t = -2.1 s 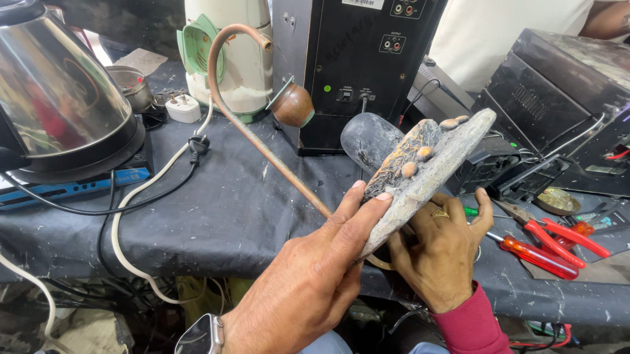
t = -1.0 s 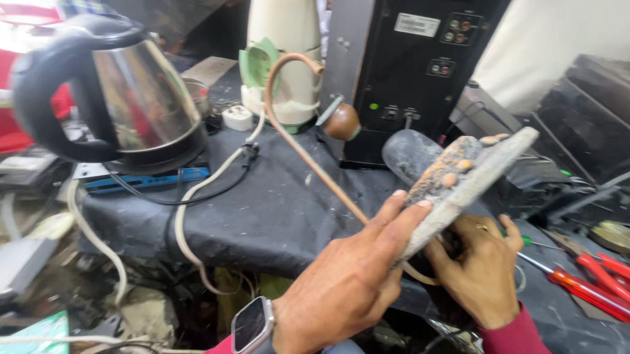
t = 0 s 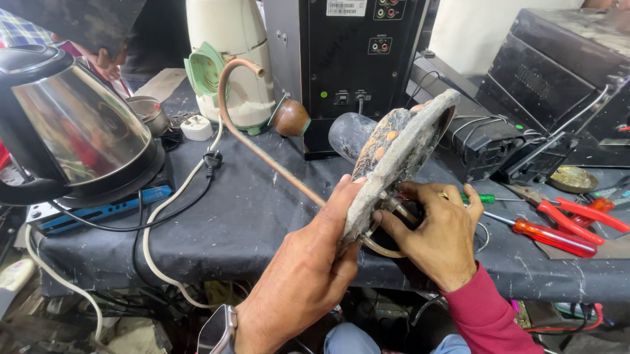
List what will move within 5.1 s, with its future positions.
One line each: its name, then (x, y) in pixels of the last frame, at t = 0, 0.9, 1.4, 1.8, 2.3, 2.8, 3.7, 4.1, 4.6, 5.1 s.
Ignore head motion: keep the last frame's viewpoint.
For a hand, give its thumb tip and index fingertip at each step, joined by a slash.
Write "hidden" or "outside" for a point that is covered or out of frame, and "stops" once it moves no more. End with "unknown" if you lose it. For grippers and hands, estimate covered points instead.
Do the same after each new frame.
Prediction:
grey stone-look tabletop fountain with curved copper pipe: (396, 162) (396, 161) (386, 153) (379, 156) (377, 159) (379, 160) (390, 161) (388, 159) (381, 164) (380, 167)
small black water pump with tubing and wire: (408, 214) (401, 204) (403, 207) (405, 209) (407, 210) (410, 211) (415, 215) (421, 218) stops
left hand: (351, 253)/(354, 173) (354, 252)/(347, 169) (341, 247)/(337, 165) (341, 243)/(330, 169) (340, 245)/(330, 168) (343, 245)/(331, 166) (344, 252)/(351, 177) (343, 249)/(348, 174) (341, 246)/(339, 170) (341, 249)/(333, 179)
right hand: (378, 216)/(401, 193) (383, 207)/(401, 197) (383, 209)/(402, 191) (375, 205)/(394, 188) (379, 198)/(392, 210) (384, 213)/(404, 207) (391, 224)/(407, 202) (401, 226)/(414, 205) (428, 223)/(434, 189) (443, 223)/(435, 192)

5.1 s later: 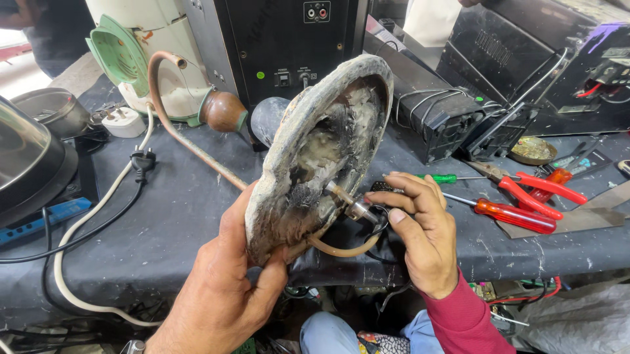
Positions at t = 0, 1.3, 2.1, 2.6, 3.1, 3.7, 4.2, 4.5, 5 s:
grey stone-look tabletop fountain with curved copper pipe: (317, 160) (311, 160) (310, 157) (309, 154) (301, 160) (301, 160) (305, 155) (306, 157) (304, 162)
small black water pump with tubing and wire: (377, 208) (379, 198) (380, 197) (379, 194) (383, 200) (363, 208) (356, 216) stops
left hand: (278, 259)/(259, 180) (273, 257)/(263, 172) (270, 259)/(258, 167) (271, 256)/(255, 179) (266, 254)/(234, 193) (262, 259)/(239, 196) (260, 261)/(252, 184) (264, 259)/(254, 185) (263, 259)/(244, 196)
right hand: (396, 214)/(388, 180) (417, 203)/(427, 182) (418, 207)/(426, 192) (413, 203)/(411, 192) (389, 221)/(388, 177) (352, 268)/(363, 185) (332, 239)/(334, 187) stops

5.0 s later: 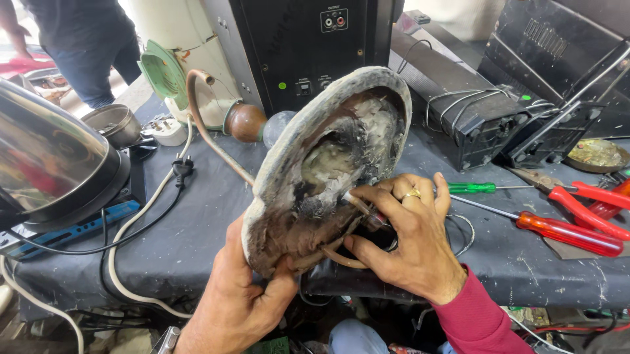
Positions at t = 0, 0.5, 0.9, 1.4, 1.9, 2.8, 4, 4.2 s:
grey stone-look tabletop fountain with curved copper pipe: (327, 172) (308, 178) (298, 177) (321, 173) stops
small black water pump with tubing and wire: (382, 224) (379, 224) (379, 222) (383, 222) (378, 219) (384, 217) (404, 204) (404, 204)
left hand: (286, 264)/(268, 205) (278, 267)/(242, 210) (271, 266)/(235, 212) (279, 267)/(263, 213) (279, 263)/(264, 202) (275, 272)/(276, 199) (289, 260)/(281, 188) (286, 264)/(280, 191)
right hand: (350, 247)/(356, 192) (356, 250)/(363, 198) (354, 249)/(363, 198) (355, 248)/(356, 200) (350, 247)/(352, 199) (352, 256)/(363, 199) (373, 347)/(476, 192) outside/(496, 179)

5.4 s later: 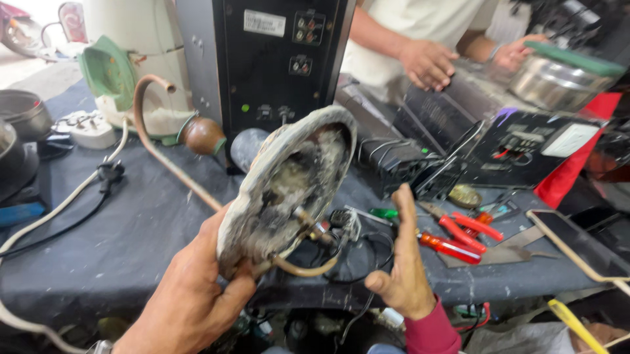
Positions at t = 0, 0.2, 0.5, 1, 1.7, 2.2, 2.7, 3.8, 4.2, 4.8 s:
grey stone-look tabletop fountain with curved copper pipe: (285, 192) (280, 195) (276, 203) (271, 204) (268, 210) (267, 202) (272, 200) (279, 201) (277, 194) (282, 190)
left hand: (244, 279)/(244, 208) (241, 276)/(243, 205) (234, 269)/(235, 212) (230, 263)/(219, 213) (229, 267)/(223, 216) (222, 267)/(219, 206) (230, 257)/(224, 207) (258, 274)/(203, 193) (241, 280)/(249, 222) (248, 276)/(256, 231)
right hand: (369, 286)/(402, 191) (490, 289)/(443, 191) (463, 220)/(419, 223) (393, 228)/(392, 244) (388, 227)/(387, 234) (506, 226)/(424, 193) (468, 228)/(429, 204) (463, 261)/(426, 255) (410, 216)/(387, 243) (412, 213)/(390, 239)

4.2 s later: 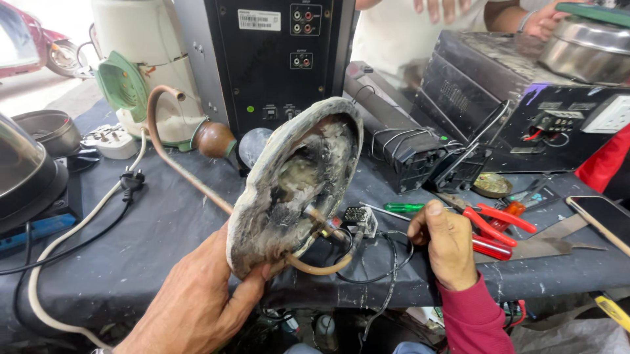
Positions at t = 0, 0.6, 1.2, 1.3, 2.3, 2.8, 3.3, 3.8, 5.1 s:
left hand: (261, 271)/(268, 214) (267, 268)/(274, 223) (264, 268)/(271, 215) (265, 268)/(271, 212) (268, 268)/(276, 237) stops
right hand: (438, 205)/(414, 234) (441, 202)/(418, 229) (437, 201)/(418, 229) (435, 202)/(417, 230) (418, 205)/(413, 229) stops

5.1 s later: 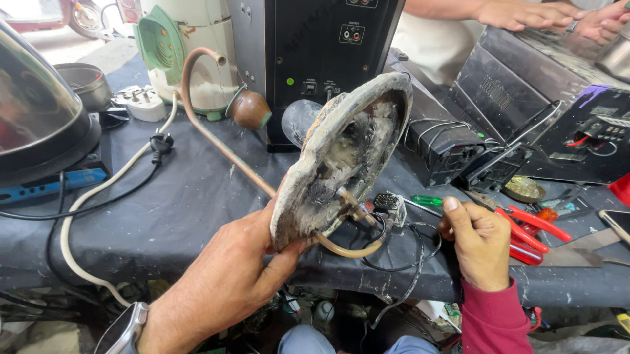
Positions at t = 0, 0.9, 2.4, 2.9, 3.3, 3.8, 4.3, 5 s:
grey stone-look tabletop fountain with curved copper pipe: (339, 160) (338, 158) (335, 157) (325, 160) (337, 164) (340, 155) stops
left hand: (298, 249)/(307, 220) (304, 248)/(311, 222) (298, 251)/(305, 238) (288, 250)/(299, 236) (300, 252)/(309, 235) (300, 244)/(309, 203) (301, 247)/(305, 223) (303, 242)/(308, 229)
right hand: (450, 203)/(443, 226) (451, 204)/(444, 227) (456, 202)/(450, 230) (454, 203)/(448, 230) (457, 205)/(448, 229) (456, 201)/(445, 224) (493, 205)/(483, 214) (434, 218)/(449, 210)

